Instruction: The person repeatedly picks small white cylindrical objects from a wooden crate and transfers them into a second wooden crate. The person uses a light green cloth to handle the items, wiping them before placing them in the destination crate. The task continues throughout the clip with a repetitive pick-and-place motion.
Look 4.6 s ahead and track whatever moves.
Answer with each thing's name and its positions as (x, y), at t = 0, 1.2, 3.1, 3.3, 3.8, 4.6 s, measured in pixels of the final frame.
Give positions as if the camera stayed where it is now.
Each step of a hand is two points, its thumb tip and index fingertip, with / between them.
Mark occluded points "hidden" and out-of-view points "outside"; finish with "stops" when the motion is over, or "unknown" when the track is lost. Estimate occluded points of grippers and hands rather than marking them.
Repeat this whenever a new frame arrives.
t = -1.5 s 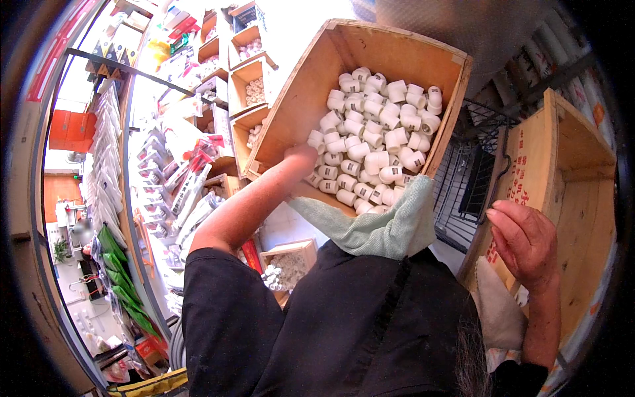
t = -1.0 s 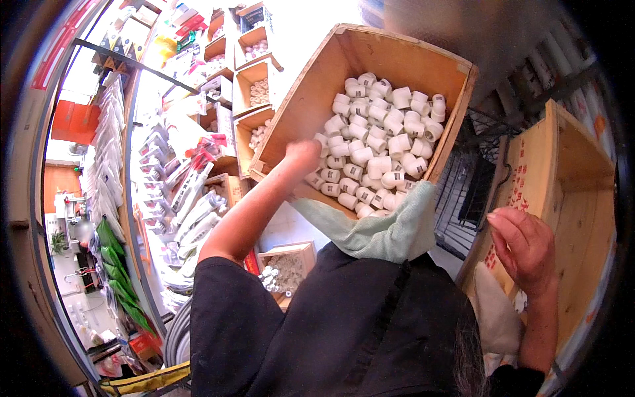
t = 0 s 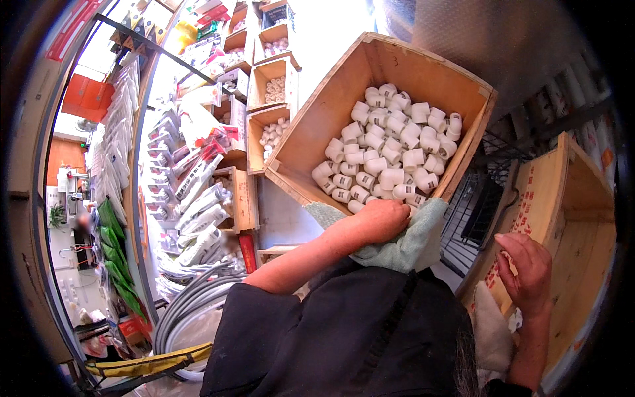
light green cloth: (397, 244) (392, 242) (424, 292) (425, 291) (411, 288) (418, 282)
left hand: (405, 221)/(400, 217) (414, 219)/(418, 211) outside outside outside outside

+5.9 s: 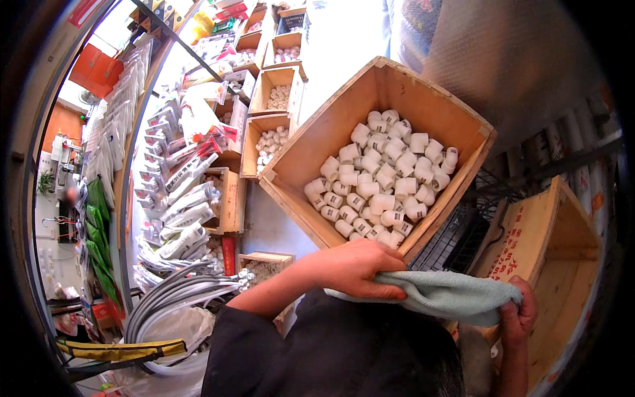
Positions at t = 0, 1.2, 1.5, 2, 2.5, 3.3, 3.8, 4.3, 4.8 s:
light green cloth: (437, 294) (377, 276) (374, 273) (390, 273) (390, 266) stops
left hand: (397, 297)/(402, 278) (352, 274)/(340, 267) (343, 265)/(338, 241) (375, 304)/(409, 271) (374, 286)/(407, 272) stops
right hand: (502, 302)/(502, 294) (474, 301)/(478, 270) (473, 302)/(476, 273) (472, 304)/(475, 276) (470, 304)/(472, 281) (465, 307)/(468, 286) stops

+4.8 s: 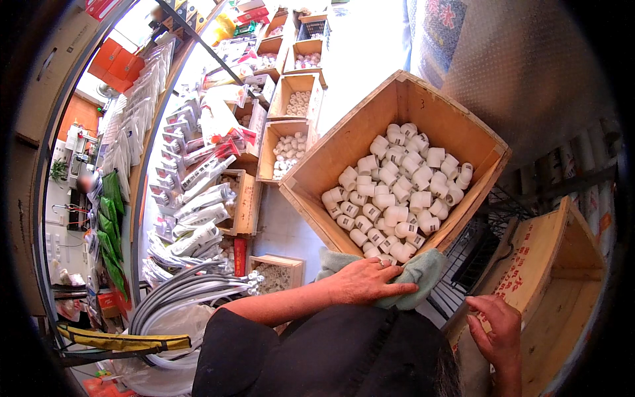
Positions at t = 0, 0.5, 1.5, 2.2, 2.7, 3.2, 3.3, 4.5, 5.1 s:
light green cloth: (404, 277) (404, 276) (404, 276) (395, 273) (393, 272) (398, 279) (399, 279) (379, 278) (379, 278)
white plastic pipe elbow fitting: hidden hidden hidden hidden hidden hidden hidden (470, 297) (436, 268)
left hand: (386, 290)/(417, 285) (386, 290)/(416, 285) (386, 288)/(415, 285) (376, 294)/(415, 286) (377, 302)/(412, 281) (395, 301)/(421, 281) (395, 300)/(422, 280) (455, 319)/(477, 268) (433, 287)/(447, 253)
right hand: (469, 320)/(473, 301) (468, 321)/(473, 301) (467, 320)/(472, 300) (568, 280)/(570, 266) (512, 292)/(517, 281) (511, 291)/(513, 283) (513, 291)/(516, 282) (472, 325)/(478, 300) (474, 317)/(483, 286)

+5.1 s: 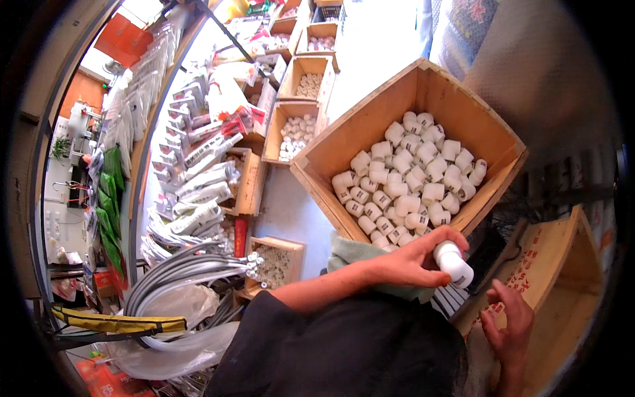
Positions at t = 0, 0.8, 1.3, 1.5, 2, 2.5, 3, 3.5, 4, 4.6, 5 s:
white plastic pipe elbow fitting: (452, 264) (400, 209) (400, 201) (400, 199) (407, 199) (261, 80) (371, 197) hidden hidden hidden hidden
left hand: (449, 284)/(463, 250) (402, 190)/(408, 203) (397, 183)/(406, 192) (398, 185)/(407, 191) (405, 201)/(411, 186) (242, 100)/(269, 71) (365, 205)/(375, 184) (356, 197)/(366, 194) (356, 191)/(365, 189) (353, 205)/(361, 190) (359, 200)/(360, 195)
right hand: (482, 317)/(495, 286) (483, 316)/(488, 298) stops

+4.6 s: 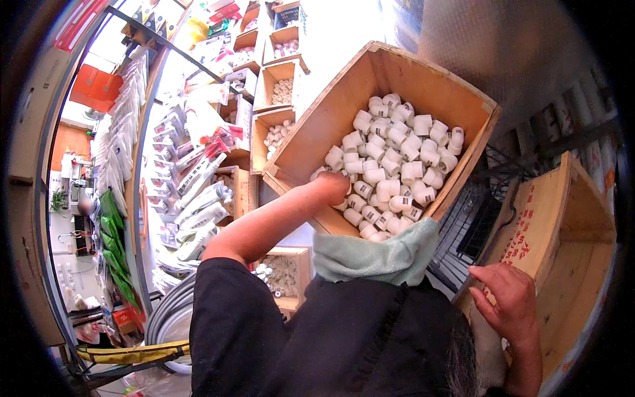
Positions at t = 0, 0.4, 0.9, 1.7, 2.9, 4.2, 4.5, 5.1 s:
left hand: (338, 200)/(342, 184) (341, 194)/(342, 189) (406, 170)/(406, 151) (454, 194)/(445, 161) (449, 177)/(445, 162) (443, 170)/(443, 164) stops

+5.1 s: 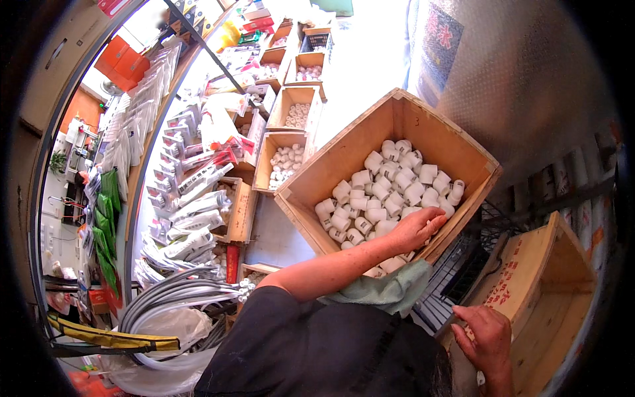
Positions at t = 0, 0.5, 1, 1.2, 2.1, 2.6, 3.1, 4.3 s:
left hand: (442, 219)/(443, 214) (442, 219)/(443, 214) (442, 219)/(443, 213) (443, 220)/(443, 215) (409, 177)/(415, 188) (403, 173)/(412, 186) (403, 173)/(413, 186) (407, 177)/(437, 176)

